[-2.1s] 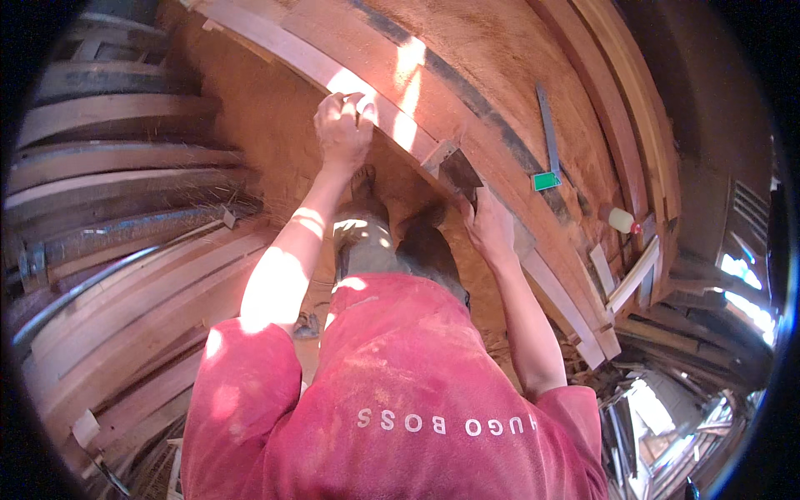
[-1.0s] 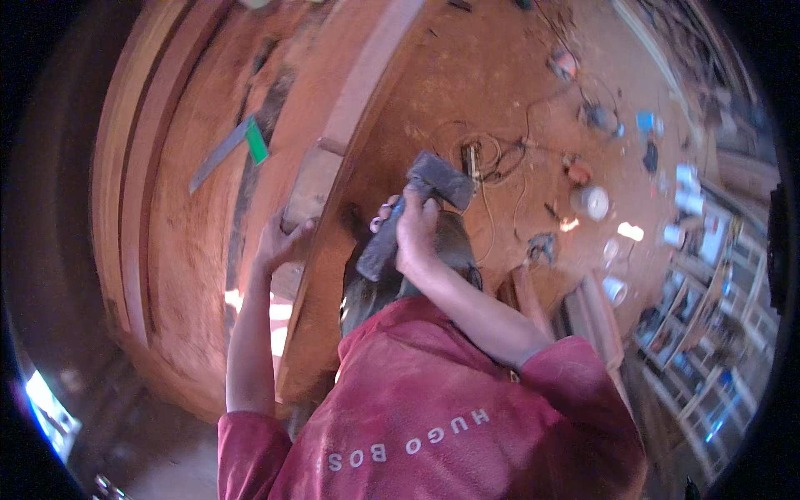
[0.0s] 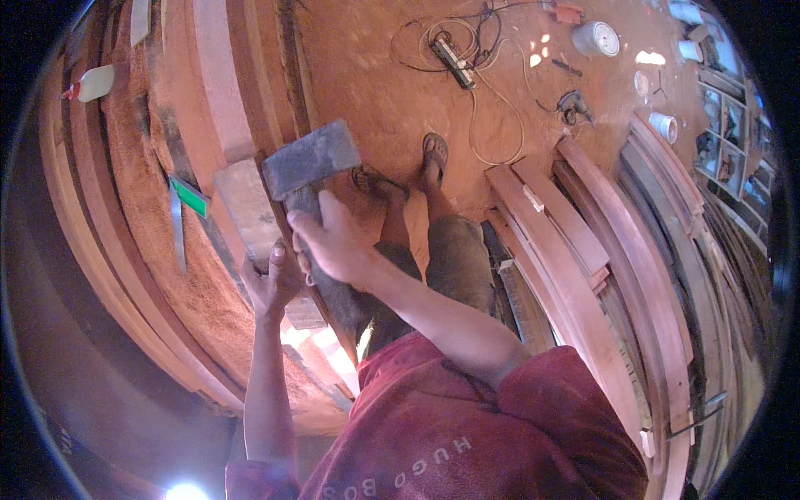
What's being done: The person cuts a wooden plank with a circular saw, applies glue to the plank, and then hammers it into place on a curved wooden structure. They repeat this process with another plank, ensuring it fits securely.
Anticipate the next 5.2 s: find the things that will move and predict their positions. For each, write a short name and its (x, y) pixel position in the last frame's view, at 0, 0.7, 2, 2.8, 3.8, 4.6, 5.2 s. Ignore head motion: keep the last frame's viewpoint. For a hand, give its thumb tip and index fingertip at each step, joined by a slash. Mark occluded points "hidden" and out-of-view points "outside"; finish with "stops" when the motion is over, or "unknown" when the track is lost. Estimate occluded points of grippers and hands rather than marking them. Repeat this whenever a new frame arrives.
short-handled hatchet: (308, 187) (308, 170) (353, 314) (373, 311) (368, 311) (366, 243) (278, 183)
short grey wooden block: (260, 231) (262, 232) (273, 242) (273, 240) stops
left hand: (278, 246)/(278, 241) (275, 237)/(270, 229) (273, 215)/(238, 217) (275, 215)/(243, 219) (267, 215)/(234, 215) (259, 224)/(243, 225) (265, 224)/(250, 227)
right hand: (293, 211)/(305, 215) (292, 182)/(300, 187) (342, 330)/(346, 328) (351, 324)/(354, 323) (351, 323)/(354, 323) (347, 256)/(355, 248) (276, 223)/(288, 187)

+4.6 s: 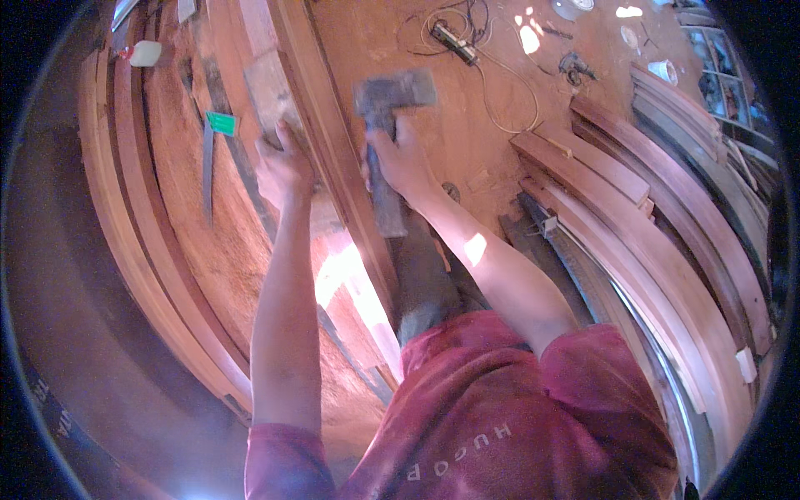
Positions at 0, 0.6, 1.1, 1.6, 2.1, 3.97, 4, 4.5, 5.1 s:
short-handled hatchet: (385, 119) (301, 55) (271, 47) (329, 237) (318, 299) (324, 242) (316, 254) (324, 250) (205, 73)
short grey wooden block: (290, 137) (296, 137) (296, 132) (293, 137) (296, 141) (285, 135) (287, 135) (285, 139) (270, 85)
left hand: (283, 121)/(269, 143) (289, 127)/(276, 147) (290, 126)/(279, 145) (282, 131)/(287, 128) (276, 129)/(282, 123) (275, 127)/(258, 122) (275, 126)/(258, 122) (271, 129)/(252, 121) (260, 144)/(253, 137)
right hand: (367, 131)/(376, 130) (297, 89)/(310, 62) (301, 67)/(303, 45) (364, 232)/(336, 197) (370, 277)/(343, 260) (370, 263)/(363, 240) (367, 267)/(358, 243) (369, 267)/(363, 236) (259, 126)/(267, 94)

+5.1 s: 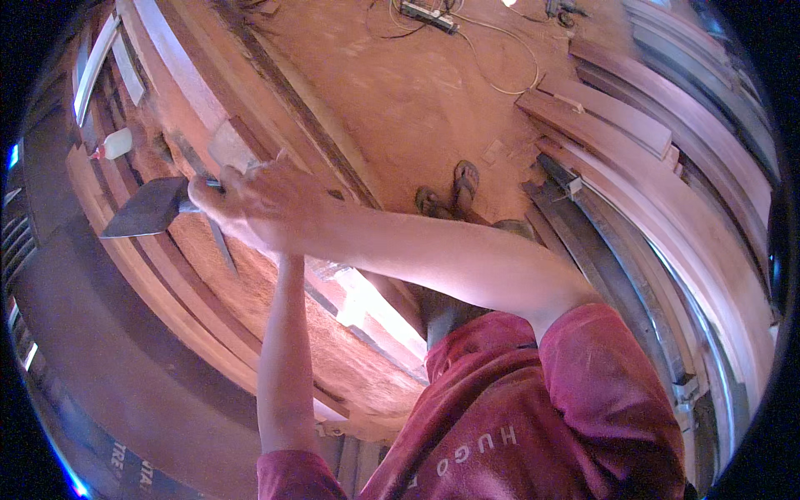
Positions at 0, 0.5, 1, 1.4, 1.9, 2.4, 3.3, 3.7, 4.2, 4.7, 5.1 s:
short-handled hatchet: (160, 204) (186, 192) (333, 312) (335, 298) (332, 312) (326, 321) (259, 182) (212, 157) (211, 152) (313, 180) (360, 272)
short grey wooden block: (238, 150) (242, 154) (272, 204) (270, 205) (270, 202) (271, 204) (277, 201) (280, 200) (282, 200) (287, 195) (296, 192)
left hand: (250, 212)/(244, 203) (260, 210)/(254, 205) (259, 206)/(247, 197) (248, 206)/(237, 198) (248, 205)/(236, 199) (249, 203)/(238, 195) (256, 202)/(244, 197) (260, 204)/(248, 197) (264, 203)/(252, 198) (267, 197)/(250, 191) (259, 167)/(238, 168)
right hand: (232, 225)/(225, 192) (253, 204)/(240, 171) (377, 292)/(355, 273) (387, 304)/(367, 284) (384, 306)/(365, 288) (383, 303)/(364, 284) (299, 206)/(303, 177) (255, 151)/(249, 138) (244, 153)/(248, 131) (337, 209)/(334, 179) (391, 282)/(368, 257)

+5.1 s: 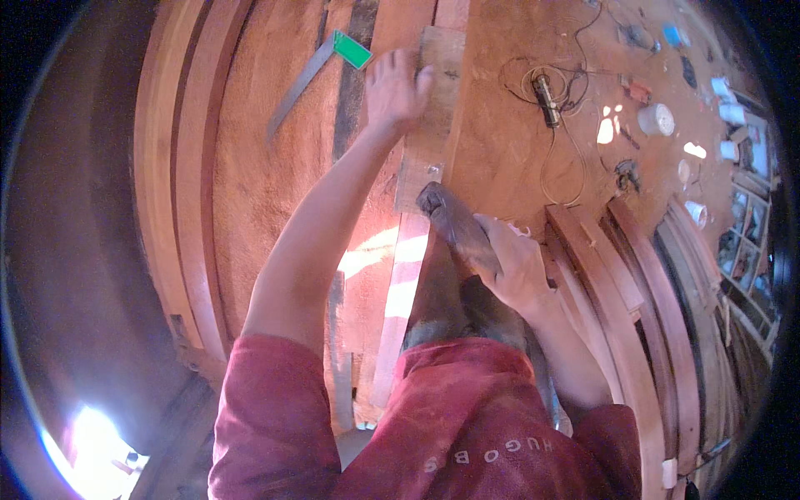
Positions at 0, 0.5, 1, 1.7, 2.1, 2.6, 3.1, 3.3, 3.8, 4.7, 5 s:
short-handled hatchet: (454, 222) (430, 227) (515, 255) (503, 331) (485, 330) (509, 300) (535, 145) (491, 51) (457, 51) (486, 41) (522, 50)
long pinkish wooden plank: (414, 227) (414, 227) (414, 227) (414, 227) (414, 227) (414, 227) (414, 227) (414, 227) (414, 227) (441, 174) (436, 180)
short grey wooden block: (430, 122) (443, 125) (426, 119) (411, 126) (418, 119) (419, 102) (408, 106) (413, 120) (430, 114) (449, 121) (467, 124)
left hand: (434, 78)/(409, 58) (450, 74)/(419, 43) (442, 68)/(413, 39) (443, 72)/(423, 51) (432, 69)/(409, 49) (421, 76)/(405, 56) (417, 101)/(411, 86) (426, 111)/(420, 95) (441, 122)/(440, 105) (432, 295)/(395, 277) (427, 298)/(406, 281)
right hand: (471, 250)/(478, 217) (448, 242)/(461, 231) (509, 286)/(522, 276) (494, 341)/(496, 340) (476, 341)/(479, 341) (505, 310)/(512, 303) (534, 173)/(540, 161) (511, 88)/(518, 71) (488, 81)/(494, 67) (498, 72)/(509, 58) (522, 73)/(528, 61)

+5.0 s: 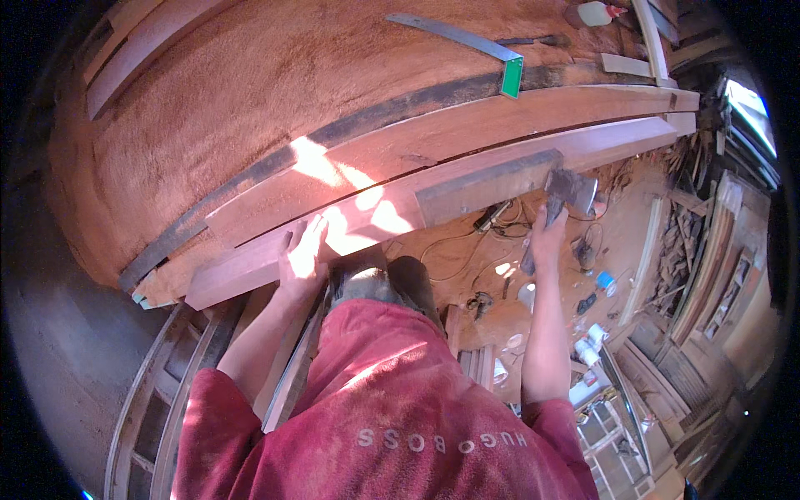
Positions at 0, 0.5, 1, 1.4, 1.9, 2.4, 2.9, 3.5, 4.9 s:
short-handled hatchet: (561, 200) (552, 248) (496, 104) (351, 73) (361, 68) stops
long pinkish wooden plank: (431, 187) (443, 220) (436, 224) (433, 213) (435, 200) (434, 167) (439, 125) (413, 125) (477, 186)
short grey wooden block: (488, 186) (496, 217) (485, 225) (480, 214) (478, 191) (474, 165) (455, 128) (458, 137) (490, 205)
left hand: (322, 250)/(324, 221) (335, 268)/(337, 251) (334, 267)/(337, 252) (329, 270)/(335, 246) (319, 260)/(326, 222) (314, 244)/(311, 204) (320, 193)/(317, 144) (320, 176)/(314, 157) (357, 251)/(358, 230)
right hand: (543, 205)/(551, 204) (545, 246)/(541, 250) (493, 122)/(497, 124) (375, 93)/(369, 68) (452, 79)/(447, 62) (488, 307)/(491, 301) (408, 342)/(410, 339) (433, 356)/(436, 352) (575, 159)/(564, 163)

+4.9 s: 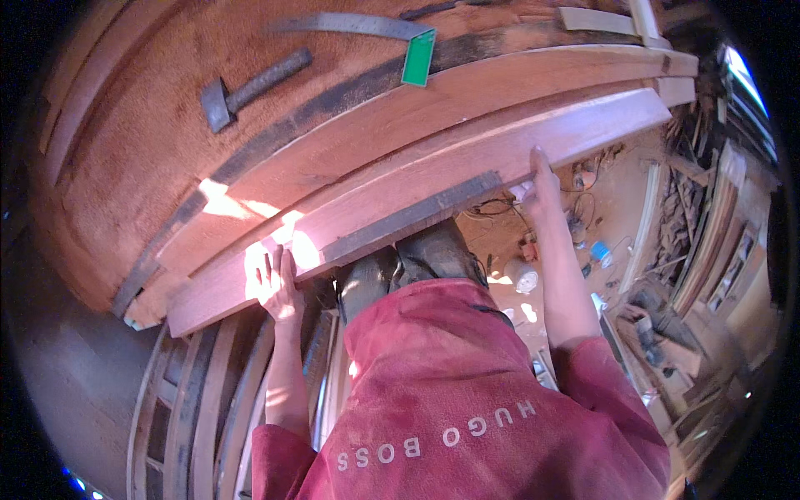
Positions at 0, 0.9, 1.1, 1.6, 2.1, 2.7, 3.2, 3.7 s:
short-handled hatchet: (245, 94) (245, 94) (245, 94) (245, 94) (245, 94) (235, 103) (389, 226) (391, 230)
long pinkish wooden plank: (406, 190) (411, 213) (407, 211) (421, 201) (395, 172) (329, 204) (327, 204) (337, 198)
short grey wooden block: (412, 217) (425, 244) (425, 240) (421, 233) (403, 200) (386, 189) stops
left hand: (288, 269)/(284, 251) (294, 275)/(287, 265) (293, 273)/(287, 261) (294, 275)/(283, 258) (275, 264)/(277, 232) (296, 256)/(279, 216) (336, 242)/(312, 199) (334, 242)/(310, 200)
right hand: (535, 145)/(525, 148) (548, 160)/(534, 158) (548, 158)/(532, 156) (541, 160)/(533, 176) (415, 47)/(423, 34) (271, 114)/(271, 88) (381, 235)/(402, 221) (385, 236)/(403, 226)

